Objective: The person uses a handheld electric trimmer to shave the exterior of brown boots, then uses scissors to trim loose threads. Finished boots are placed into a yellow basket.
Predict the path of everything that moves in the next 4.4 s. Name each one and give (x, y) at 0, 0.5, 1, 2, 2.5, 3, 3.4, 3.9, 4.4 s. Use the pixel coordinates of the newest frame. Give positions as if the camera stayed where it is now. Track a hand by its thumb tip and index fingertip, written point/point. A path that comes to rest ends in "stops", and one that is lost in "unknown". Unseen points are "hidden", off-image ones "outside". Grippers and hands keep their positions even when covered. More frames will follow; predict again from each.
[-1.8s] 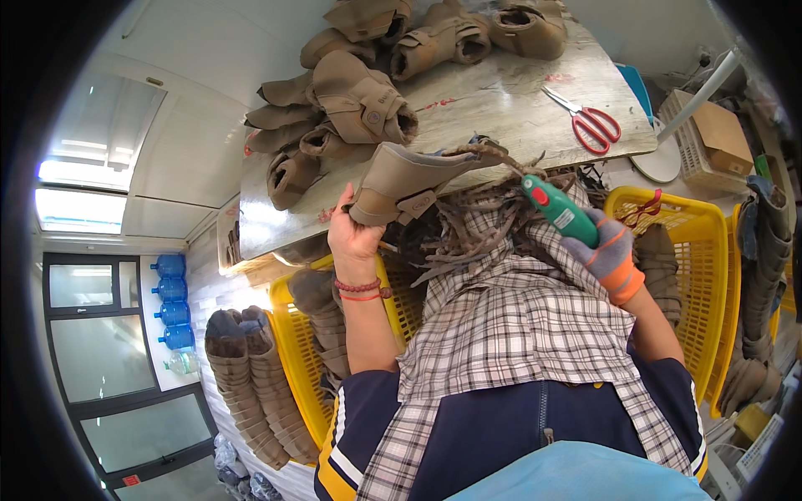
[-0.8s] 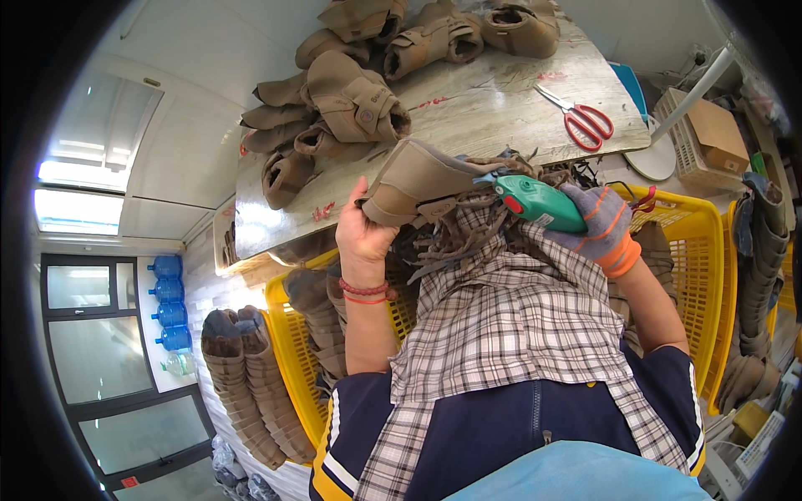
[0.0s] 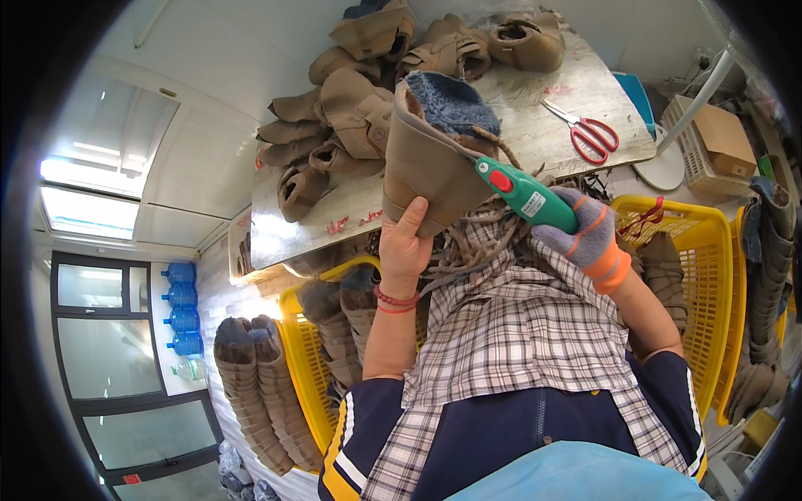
brown fur-lined boot upper: (432, 157) (422, 126) (487, 149) (454, 233) (455, 234) (458, 226) (468, 231) (472, 237) (465, 241)
green electric trimmer: (526, 197) (539, 169) (578, 144) (520, 269) stops
left hand: (417, 201)/(411, 167) (459, 201)/(456, 185) (469, 225)/(476, 203) (373, 208)/(395, 214) (363, 217)/(408, 215) (376, 206)/(420, 201) (397, 205)/(435, 203) (402, 211)/(432, 212) (395, 214)/(425, 206)
right hand: (533, 233)/(545, 196) (539, 204)/(555, 180) (579, 170)/(577, 172) (513, 226)/(502, 216) (461, 234)/(456, 226) (459, 249)/(483, 218) (462, 250)/(490, 223) (475, 255)/(483, 240) (461, 250)/(470, 235)

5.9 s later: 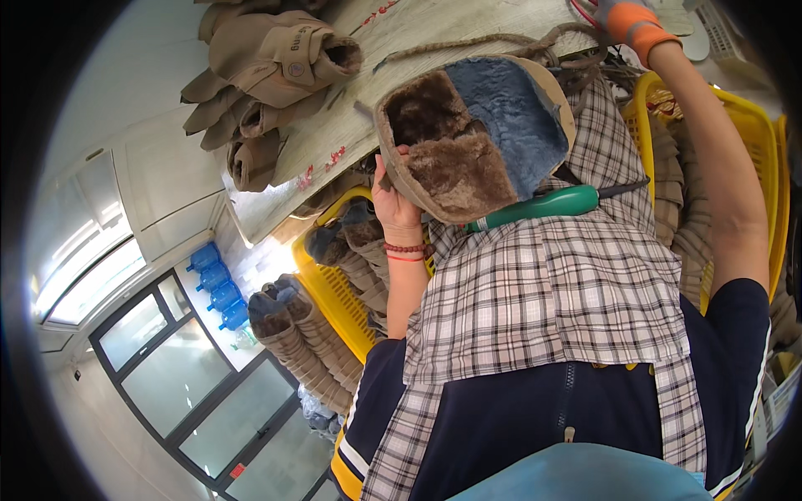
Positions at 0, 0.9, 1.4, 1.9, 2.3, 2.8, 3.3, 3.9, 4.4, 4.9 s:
brown fur-lined boot upper: (470, 138) (460, 140) (463, 142) (319, 25) hidden outside stops
red-handled scissors: (585, 10) (473, 123) (490, 117) outside outside stops
brown fur-lined boot upper: hidden hidden hidden hidden hidden (641, 123) (641, 123) (643, 121) (718, 183) (366, 24)
nested stack of brown boot uppers: (665, 182) (665, 182) (665, 182) (665, 182) (665, 182) (665, 182) (726, 218) (706, 211) (794, 237) outside
left hand: (375, 158)/(398, 143) (377, 151)/(395, 132) (380, 149)/(397, 130) (245, 128)/(253, 90) unknown
right hand: outside (515, 114)/(516, 102) (531, 112)/(520, 95) outside (677, 52)/(683, 36) (668, 276)/(662, 276) (657, 245)/(652, 247) (658, 249)/(653, 240) (714, 244)/(715, 225) outside

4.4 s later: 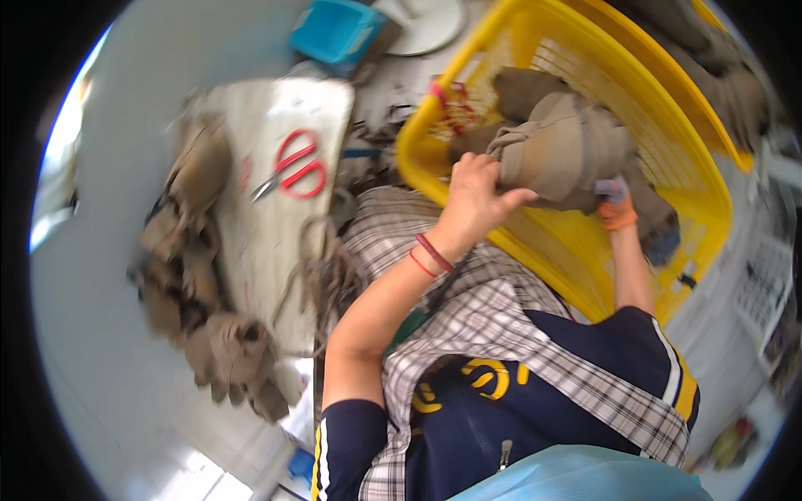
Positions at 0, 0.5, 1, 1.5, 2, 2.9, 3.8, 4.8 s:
green electric trimmer: (409, 326) (409, 326) (402, 336) (411, 316) (336, 301) (360, 307) (312, 339) (266, 296)
brown fur-lined boot upper: (526, 158) (248, 296) (274, 348) (289, 341) (306, 331) (309, 332) (263, 364) (280, 338)
nested stack of brown boot uppers: (586, 148) (219, 236) (232, 246) stops
left hand: (526, 195)/(504, 175) (262, 379)/(245, 349) (271, 409)/(258, 394) (286, 394)/(275, 384) (292, 381)/(284, 368) (290, 370)/(285, 355) (295, 390)/(271, 379) (333, 358)/(316, 351)
right hand: (601, 179)/(592, 156) (262, 235)/(229, 210) (420, 335)/(390, 323) (420, 321)/(428, 290) (373, 309)/(341, 288) (396, 310)/(349, 294) (346, 356)/(325, 325) (293, 314)/(302, 285)

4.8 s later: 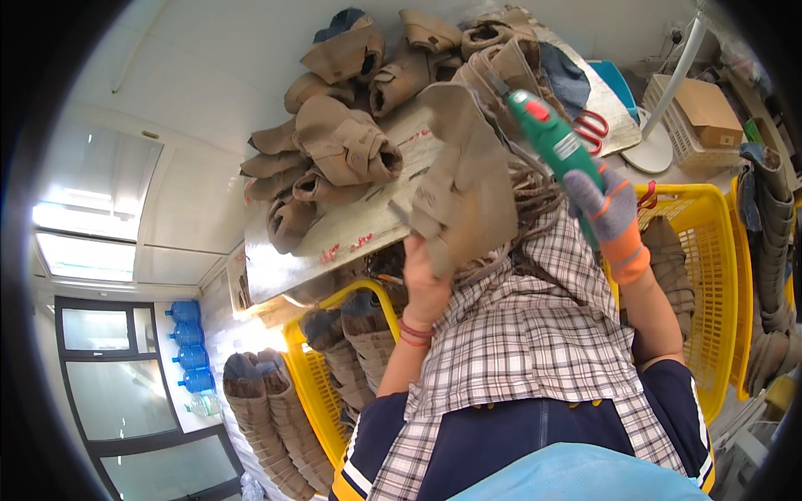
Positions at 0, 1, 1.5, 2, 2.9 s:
green electric trimmer: (554, 142) (506, 290) (497, 297) stops
brown fur-lined boot upper: (461, 182) (382, 231) (402, 228) (277, 73) (302, 35)
nested stack of brown boot uppers: (520, 75) (520, 75) (520, 75) (520, 75) (492, 93)
left hand: (448, 255)/(448, 233) (329, 269)/(344, 267) (336, 257)/(353, 264) (238, 115)/(249, 91) (422, 105)/(419, 96)
right hand: (566, 174)/(565, 173) (515, 309)/(534, 286) (518, 314)/(525, 288) (516, 313)/(524, 289) (514, 308)/(522, 292)

